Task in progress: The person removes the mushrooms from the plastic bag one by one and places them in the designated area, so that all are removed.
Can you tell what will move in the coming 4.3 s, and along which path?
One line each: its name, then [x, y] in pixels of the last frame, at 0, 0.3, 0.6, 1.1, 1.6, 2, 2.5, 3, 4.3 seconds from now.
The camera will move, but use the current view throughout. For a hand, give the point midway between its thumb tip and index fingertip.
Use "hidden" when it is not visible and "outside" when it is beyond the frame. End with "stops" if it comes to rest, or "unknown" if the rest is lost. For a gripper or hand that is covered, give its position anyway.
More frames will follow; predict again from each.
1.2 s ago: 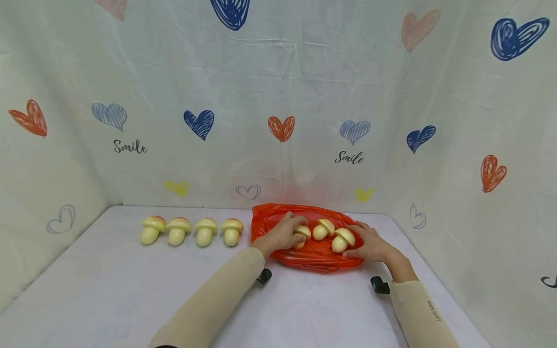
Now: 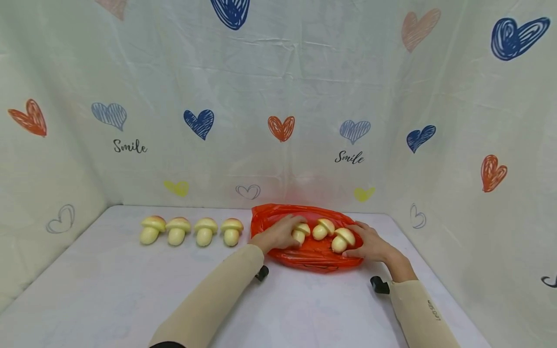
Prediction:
cream toy mushroom with reddish cap: [300, 234] [300, 234] [300, 232] [299, 229] [294, 233] [288, 238] [268, 244] [249, 247] [214, 243]
left hand: [302, 235] [302, 235] [303, 234] [302, 230] [297, 235] [290, 241] [268, 247] [249, 250] [213, 245]

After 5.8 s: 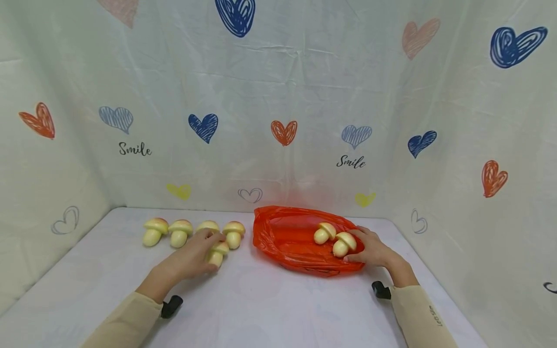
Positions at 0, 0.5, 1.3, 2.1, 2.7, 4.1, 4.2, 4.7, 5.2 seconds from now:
left hand: [216, 256] [217, 257] [214, 252] [228, 249] [264, 254] [320, 237] [322, 238] [324, 236] [328, 237]

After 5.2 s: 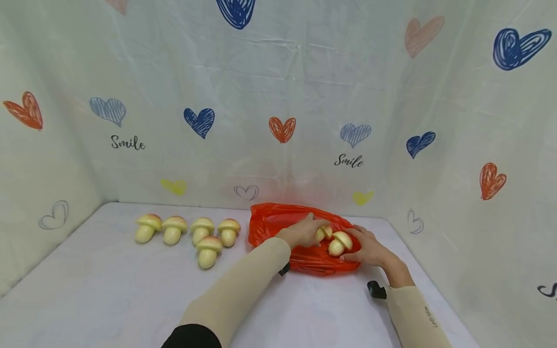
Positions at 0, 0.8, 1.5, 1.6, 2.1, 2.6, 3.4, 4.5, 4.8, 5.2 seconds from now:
cream toy mushroom with reddish cap: [323, 233] [323, 235] [323, 237] [323, 238] [319, 238] [316, 238] [314, 235] [288, 244] [275, 245] [256, 241]
left hand: [324, 236] [323, 239] [323, 241] [322, 241] [319, 242] [317, 241] [316, 238] [290, 246] [277, 248] [256, 244]

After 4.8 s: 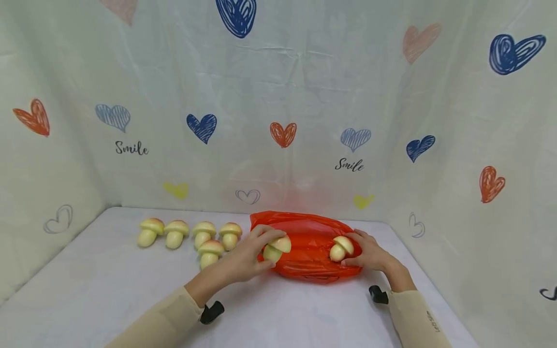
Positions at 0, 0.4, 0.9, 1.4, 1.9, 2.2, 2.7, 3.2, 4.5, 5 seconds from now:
cream toy mushroom with reddish cap: [276, 248] [257, 244] [228, 237] [200, 236] [181, 245] [181, 248] [181, 250] stops
left hand: [278, 251] [257, 247] [227, 240] [197, 240] [179, 247] [180, 250] [179, 253] [179, 253] [177, 251] [190, 243]

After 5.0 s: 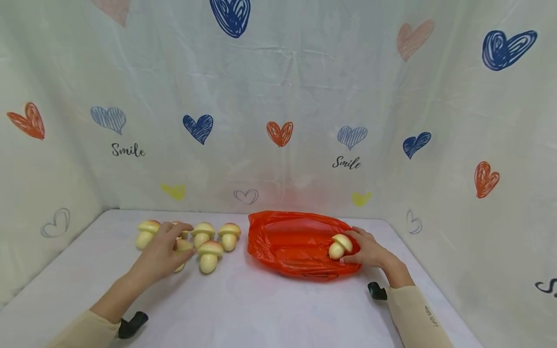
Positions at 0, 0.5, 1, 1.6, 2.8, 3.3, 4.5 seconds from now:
left hand: [189, 244] [219, 244] [251, 243] [285, 240] [328, 241] [337, 247] [342, 247]

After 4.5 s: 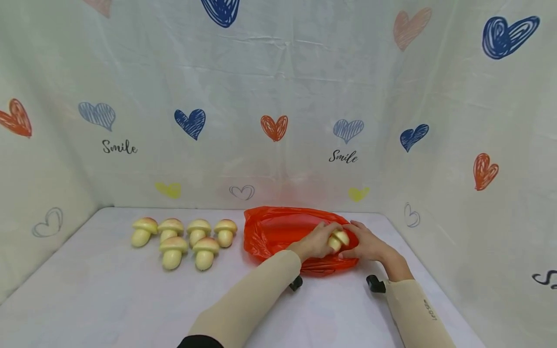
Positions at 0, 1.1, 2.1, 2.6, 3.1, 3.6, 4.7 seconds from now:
cream toy mushroom with reddish cap: [338, 240] [336, 239] [326, 237] [327, 235] [322, 238] [307, 242] [247, 239]
left hand: [339, 243] [336, 241] [326, 239] [327, 237] [323, 241] [307, 245] [244, 242]

